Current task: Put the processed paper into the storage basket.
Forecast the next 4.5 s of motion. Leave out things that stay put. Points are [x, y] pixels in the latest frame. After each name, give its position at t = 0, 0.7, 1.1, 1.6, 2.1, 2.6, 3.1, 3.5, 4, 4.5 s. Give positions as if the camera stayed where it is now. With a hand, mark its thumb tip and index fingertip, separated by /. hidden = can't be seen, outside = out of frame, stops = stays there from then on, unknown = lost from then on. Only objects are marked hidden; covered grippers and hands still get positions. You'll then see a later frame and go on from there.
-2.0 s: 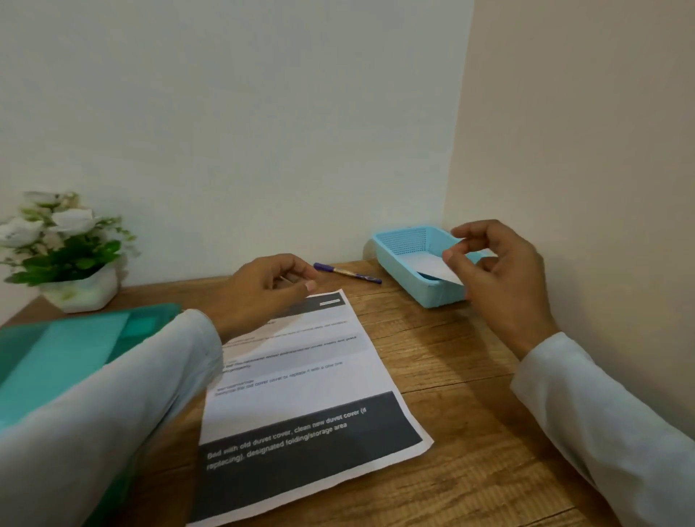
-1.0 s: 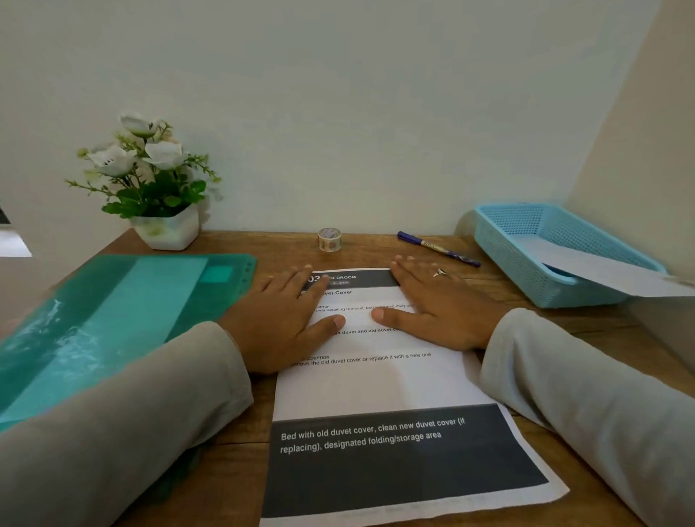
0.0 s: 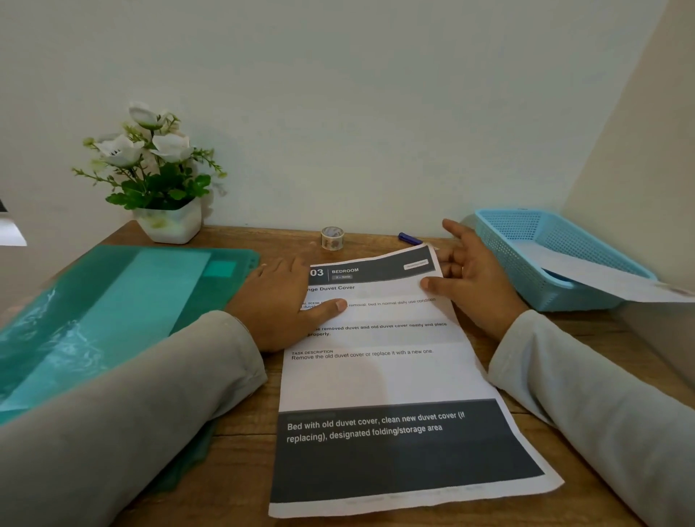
printed white paper sheet: [378, 356] [374, 338] [373, 333] [369, 336] [365, 336] [360, 336] [355, 340] [368, 335] [368, 331] [360, 308]
left hand: [346, 299]/[316, 241] [320, 264]/[326, 229] [332, 285]/[339, 272] [350, 303]/[349, 274] [346, 305]/[332, 265] [349, 305]/[346, 267] [336, 300]/[326, 263] [338, 311]/[305, 273] [338, 314]/[314, 280] [323, 262]/[309, 254]
right hand: [424, 286]/[444, 226] [424, 267]/[419, 251] [426, 281]/[408, 273] [370, 319]/[369, 281] [375, 310]/[386, 268] [365, 314]/[364, 275] [351, 312]/[350, 274] [393, 304]/[396, 266] [396, 309]/[404, 254] [422, 265]/[427, 240]

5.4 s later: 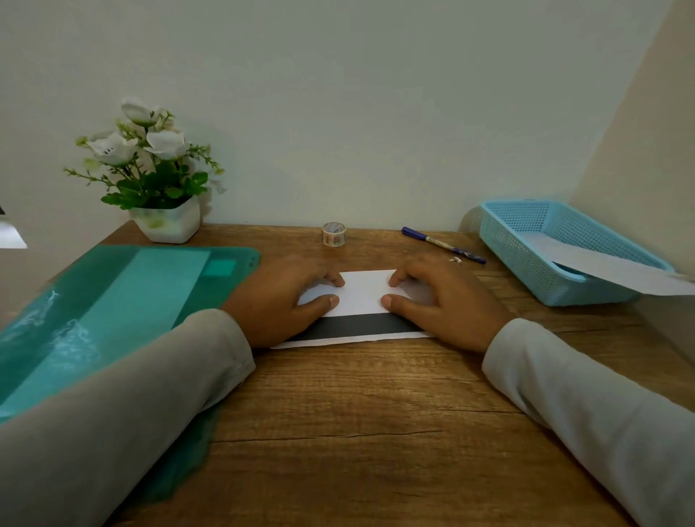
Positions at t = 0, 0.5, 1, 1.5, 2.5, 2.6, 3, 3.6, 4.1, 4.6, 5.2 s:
printed white paper sheet: [359, 304] [354, 304] [356, 304] [361, 303] [364, 305] [365, 305] [361, 292] [364, 281] [352, 289] stops
left hand: [337, 295]/[345, 279] [348, 301]/[344, 261] [346, 305]/[301, 260] [346, 310]/[319, 267] [341, 310]/[327, 264] [341, 311]/[329, 264] [335, 284]/[325, 252] [339, 295]/[331, 283] [338, 298]/[346, 269] [335, 298]/[323, 258] [331, 303]/[303, 259]
right hand: [383, 296]/[389, 283] [358, 308]/[366, 264] [372, 303]/[396, 257] [381, 305]/[391, 258] [392, 305]/[395, 261] [390, 307]/[394, 258] [396, 288]/[408, 226] [414, 285]/[405, 275] [364, 306]/[361, 268] [357, 303]/[373, 261] [374, 294]/[393, 254]

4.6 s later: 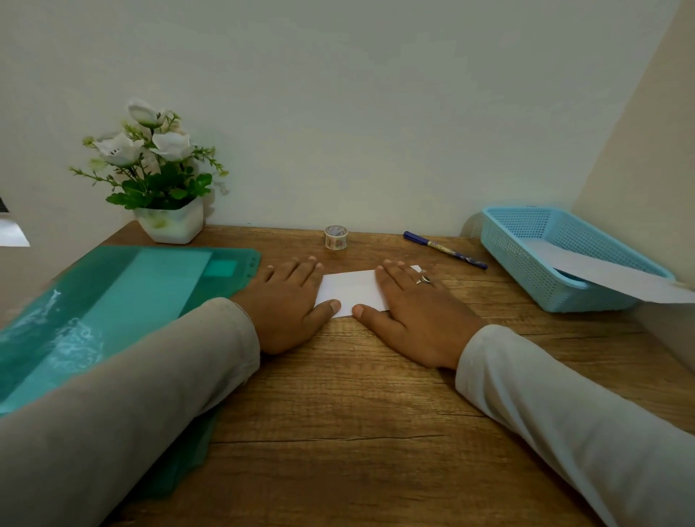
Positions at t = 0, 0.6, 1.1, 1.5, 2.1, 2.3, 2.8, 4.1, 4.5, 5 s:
printed white paper sheet: [353, 292] [351, 293] [354, 291] [348, 298] [362, 294] [366, 278] [357, 261] [345, 212] [358, 181] [363, 189]
left hand: [336, 301]/[324, 261] [333, 306]/[305, 261] [340, 308]/[302, 271] [346, 315]/[313, 287] [340, 278]/[341, 250] [344, 241]/[344, 230] [351, 218]/[348, 217] [275, 173]/[293, 184] [276, 166]/[286, 160] [336, 174]/[342, 169]
right hand: [358, 306]/[375, 264] [376, 297]/[394, 258] [377, 296]/[399, 256] [354, 305]/[357, 271] [363, 276]/[360, 254] [372, 242]/[365, 241] [359, 222]/[354, 230] [416, 215]/[421, 195] [439, 176]/[432, 169] [403, 161]/[402, 153]

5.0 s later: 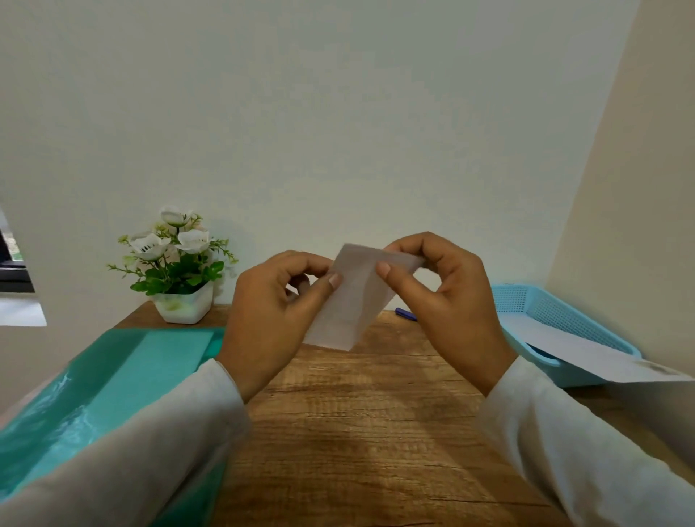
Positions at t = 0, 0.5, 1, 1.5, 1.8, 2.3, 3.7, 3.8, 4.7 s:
printed white paper sheet: [353, 296] [366, 312] [358, 332] [337, 327] [355, 358] [355, 372] [343, 398] stops
green plastic folder: [130, 402] [130, 402] [130, 402] [130, 402] [130, 402] [130, 402] [130, 402] [130, 402] [109, 445]
left hand: [333, 273]/[338, 269] [343, 278]/[341, 259] [330, 276]/[336, 281] [287, 286]/[294, 292] [295, 335]/[298, 335] [309, 352]/[314, 345] [110, 467]/[137, 432] [62, 520]/[97, 481] outside/[54, 502]
right hand: [387, 264]/[386, 258] [382, 275]/[372, 284] [369, 298]/[363, 315] [404, 312]/[403, 326] [418, 328]/[409, 326] [413, 345]/[410, 346] [202, 464]/[204, 409] [141, 479]/[140, 438] outside/[73, 504]

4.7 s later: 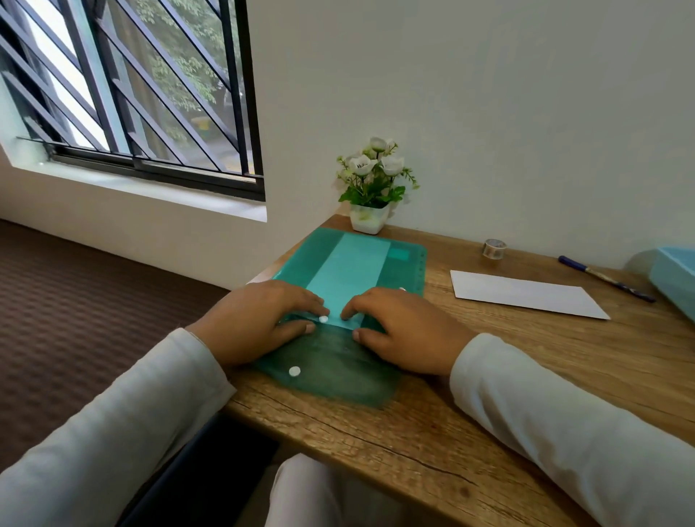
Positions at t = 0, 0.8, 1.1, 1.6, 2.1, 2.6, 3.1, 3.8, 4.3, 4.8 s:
white envelope: [347, 275] [350, 273] [349, 273] [339, 302] [331, 263] [425, 164] [436, 205] [452, 250] [468, 239] [459, 258]
green plastic folder: [342, 291] [340, 289] [335, 288] [336, 292] [327, 307] [346, 288] [349, 289] [355, 277] stops
left hand: [315, 323]/[328, 306] [320, 291]/[320, 293] [319, 292]/[320, 294] [316, 303]/[317, 306] [294, 299]/[306, 290] [327, 293]/[318, 303] [331, 309]/[324, 304] [380, 285]/[382, 264] [485, 245]/[498, 239] [484, 274]/[488, 261]
right hand: [351, 325]/[341, 309] [347, 329]/[340, 305] [333, 320]/[330, 306] [350, 332]/[342, 327] [364, 246]/[367, 259] [516, 112]/[501, 123] [497, 198]/[489, 196] [499, 242]/[495, 238] [547, 252]/[540, 249] [531, 270]/[532, 257]

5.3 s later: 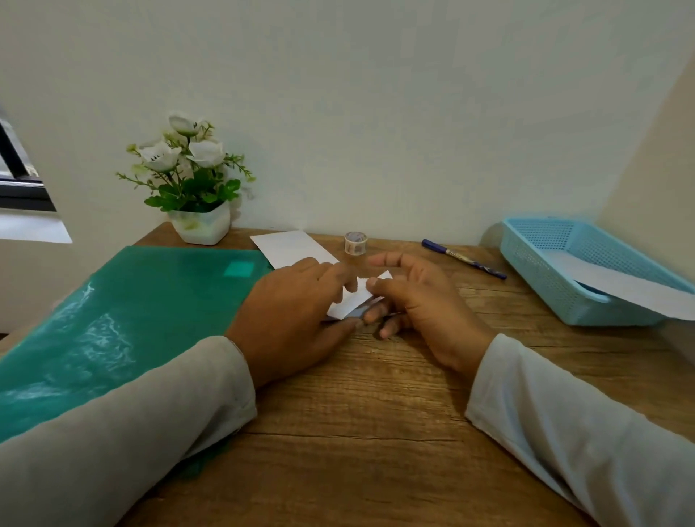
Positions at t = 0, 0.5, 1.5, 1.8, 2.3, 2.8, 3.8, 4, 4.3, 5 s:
printed white paper sheet: [375, 313] [390, 295] [413, 317] [416, 316] [420, 340] [418, 344] [489, 338] [509, 321] [512, 325] [477, 353]
left hand: [365, 319]/[358, 288] [363, 314]/[356, 313] [360, 310]/[357, 304] [360, 309]/[357, 301] [360, 310]/[357, 299] [359, 309]/[356, 296] [356, 302]/[368, 298] [353, 306]/[370, 293] [361, 314]/[377, 290] [372, 319]/[382, 290]
right hand: [369, 282]/[368, 261] [400, 295]/[396, 268] [393, 332]/[397, 279] [394, 333]/[394, 288] [386, 342]/[391, 291] [391, 326]/[390, 294] [448, 261]/[441, 307] [476, 237]/[467, 287] [472, 231]/[462, 288] [424, 257]/[419, 311]

